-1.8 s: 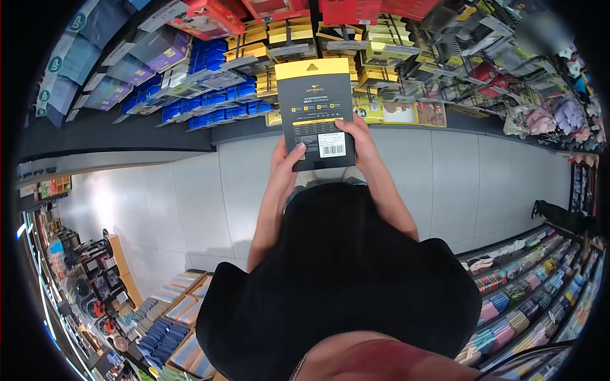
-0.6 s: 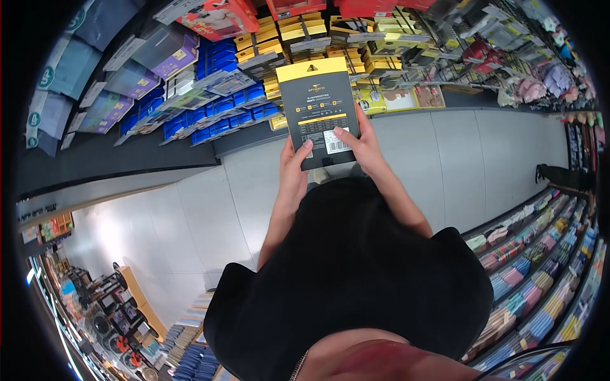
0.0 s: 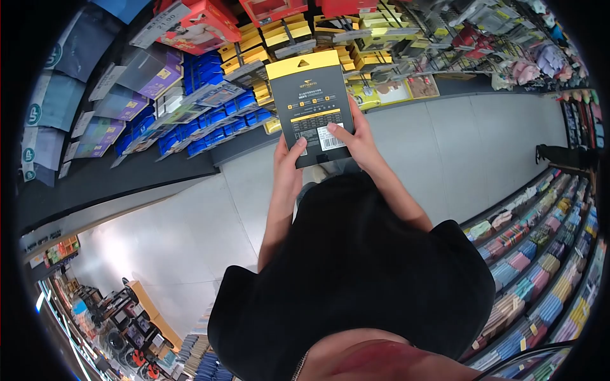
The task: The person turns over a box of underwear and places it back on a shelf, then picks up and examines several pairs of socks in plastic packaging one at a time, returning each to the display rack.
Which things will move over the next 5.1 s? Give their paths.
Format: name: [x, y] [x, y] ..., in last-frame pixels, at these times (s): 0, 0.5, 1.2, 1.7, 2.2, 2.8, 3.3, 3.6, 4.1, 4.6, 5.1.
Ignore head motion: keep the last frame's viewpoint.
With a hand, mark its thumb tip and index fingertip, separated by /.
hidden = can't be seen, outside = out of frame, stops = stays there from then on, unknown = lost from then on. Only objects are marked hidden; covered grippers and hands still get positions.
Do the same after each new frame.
black and yellow underwear box: [312, 109] [340, 82] [327, 105] [303, 82] [298, 72] [290, 51] [290, 51] hidden hidden hidden hidden
left hand: [303, 138]/[301, 124] [346, 130]/[338, 100] [318, 109]/[315, 101] [298, 89]/[292, 80] [291, 71]/[286, 64] [293, 178]/[291, 175] [313, 210]/[313, 210] [321, 176]/[322, 176] [363, 192]/[360, 192] [362, 176]/[360, 179] [380, 125]/[377, 125]
right hand: [330, 125]/[342, 93] [344, 110]/[336, 101] [343, 96]/[341, 92] [321, 75]/[319, 65] [312, 56]/[310, 52] [329, 102]/[332, 101] [410, 197]/[411, 203] [408, 137]/[407, 138] [443, 185]/[443, 189] [425, 129]/[421, 131] [412, 98]/[409, 99]

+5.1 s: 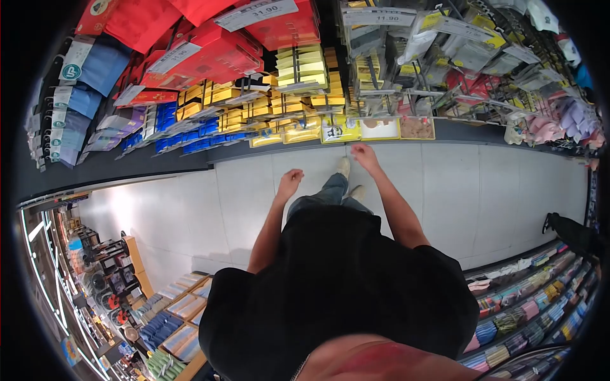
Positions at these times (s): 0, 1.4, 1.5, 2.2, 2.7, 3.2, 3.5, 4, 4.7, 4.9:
pale yellow Septwolves underwear box: [302, 82] [309, 111] [312, 119] [313, 146] [326, 153] [332, 125] [365, 119] [382, 100] [365, 115] [369, 114]
left hand: [301, 174]/[301, 173] [297, 120]/[290, 119] [300, 126]/[292, 123] [290, 129]/[284, 118] [292, 130]/[295, 123] [303, 139]/[313, 128] [337, 131]/[341, 119] [382, 142]/[379, 115] [370, 159]/[356, 132] [358, 145]/[343, 119]
right hand: [351, 149]/[350, 148] [329, 109]/[329, 98] [332, 114]/[332, 103] [330, 113]/[326, 106] [339, 116]/[336, 114] [357, 85]/[350, 82] [399, 95]/[401, 82] [390, 109]/[392, 93] [356, 131]/[358, 111] [383, 109]/[372, 107]

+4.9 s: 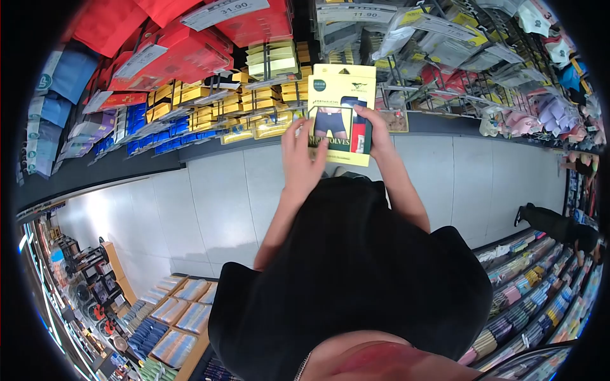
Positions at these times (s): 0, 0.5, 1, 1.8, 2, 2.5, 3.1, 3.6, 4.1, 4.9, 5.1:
pale yellow Septwolves underwear box: [341, 114] [297, 119] [273, 101] [272, 82] [274, 77] stops
gray socks in plastic package: [345, 34] [345, 34] [345, 34] [345, 34] [345, 34] [345, 34] [342, 46] [358, 92] [365, 101] [353, 95] [357, 97]
left hand: [331, 144]/[315, 119] [288, 129]/[281, 116] [268, 109]/[262, 97] [267, 98]/[260, 87] [268, 104]/[261, 101] [323, 55]/[312, 37] [335, 55]/[331, 45] [343, 99]/[344, 94] [362, 127]/[365, 118] [342, 123]/[349, 116] [340, 121]/[346, 115]
right hand: [356, 107]/[345, 105] [308, 118]/[313, 104] [287, 100]/[291, 87] [288, 91]/[298, 81] [293, 104]/[305, 87] [348, 53]/[368, 37] [351, 69]/[367, 54] [372, 119]/[366, 109] [384, 126]/[377, 116] [372, 123]/[369, 105] [374, 127]/[373, 111]

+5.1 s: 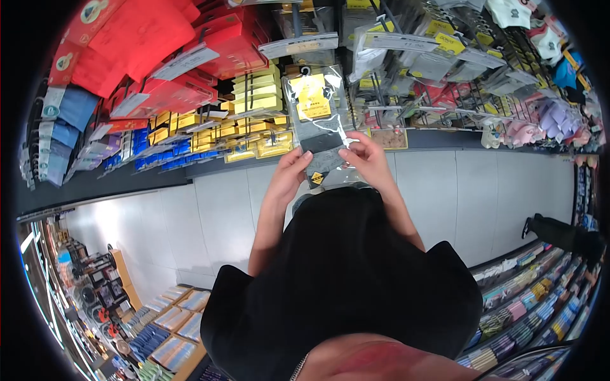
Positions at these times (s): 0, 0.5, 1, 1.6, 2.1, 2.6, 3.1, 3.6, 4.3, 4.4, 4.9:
gray socks in plastic package: [321, 126] [336, 120] [337, 123] [331, 141] [324, 131] [334, 130] [317, 88] [317, 86] [309, 58] [310, 59] [299, 52]
left hand: [307, 150]/[315, 143] [321, 142]/[324, 144] [322, 162]/[328, 145] [311, 158]/[315, 149] [313, 155]/[312, 146] [316, 143]/[306, 122] [305, 102]/[302, 88] [307, 106]/[302, 91] [304, 78]/[292, 64] [301, 84]/[287, 68] [235, 60]/[219, 26]
right hand: [342, 153]/[343, 137] [362, 153]/[370, 133] [330, 163]/[334, 140] [347, 169]/[331, 158] [344, 160]/[351, 141] [344, 158]/[338, 143] [331, 103]/[324, 98] [335, 106]/[326, 100] [323, 71]/[321, 68] [326, 73]/[329, 67] [332, 71]/[330, 45]

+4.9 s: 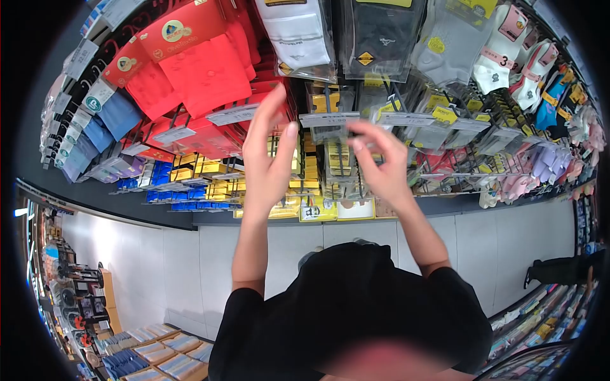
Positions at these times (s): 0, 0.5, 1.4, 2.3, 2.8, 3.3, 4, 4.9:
white striped socks with orange label: [297, 30] [298, 15] [296, 88] [328, 181] [366, 182] [367, 190] [357, 139] [340, 112]
left hand: [291, 125]/[281, 94] [305, 66]/[268, 36] [301, 151]/[279, 120] [321, 222]/[317, 203] [347, 238]/[344, 212] [337, 225]/[336, 208] [342, 198]/[340, 182] [329, 182]/[314, 153]
right hand: [356, 143]/[355, 123] [317, 67]/[336, 34] [341, 140]/[335, 124] [350, 219]/[348, 205] [356, 230]/[349, 202] [368, 217]/[357, 207] [381, 201]/[398, 171] [365, 161]/[355, 140]

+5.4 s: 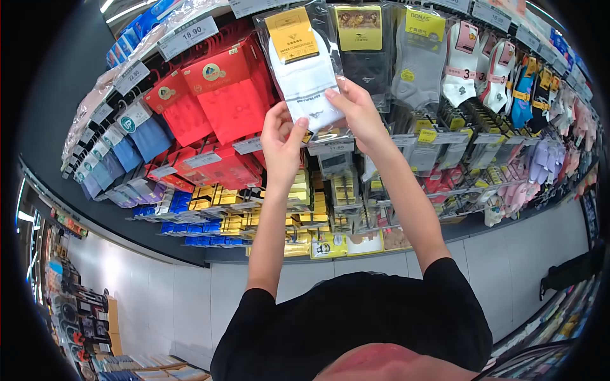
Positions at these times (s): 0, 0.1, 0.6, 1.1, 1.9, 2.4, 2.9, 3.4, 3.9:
white striped socks with orange label: [303, 69] [297, 65] [295, 66] [296, 66] [314, 80] [313, 74] stops
white Bonas socks with yellow label: [370, 164] [370, 164] [370, 164] [370, 164] [370, 164] [370, 164] [376, 163] [389, 179] [391, 177]
left hand: [305, 118]/[293, 102] [303, 113]/[293, 98] [302, 111]/[280, 95] [324, 109]/[318, 85] [336, 95]/[323, 77] [367, 193]/[363, 181] [372, 174]/[368, 167] [380, 185]/[380, 183] [381, 184]/[382, 181]
right hand: [328, 91]/[318, 82] [322, 86]/[313, 76] [322, 97]/[327, 80] [329, 184]/[326, 171] [394, 235]/[395, 227] [391, 183]/[394, 171] [387, 168]/[387, 157] [402, 178]/[395, 178] [399, 193]/[394, 190]

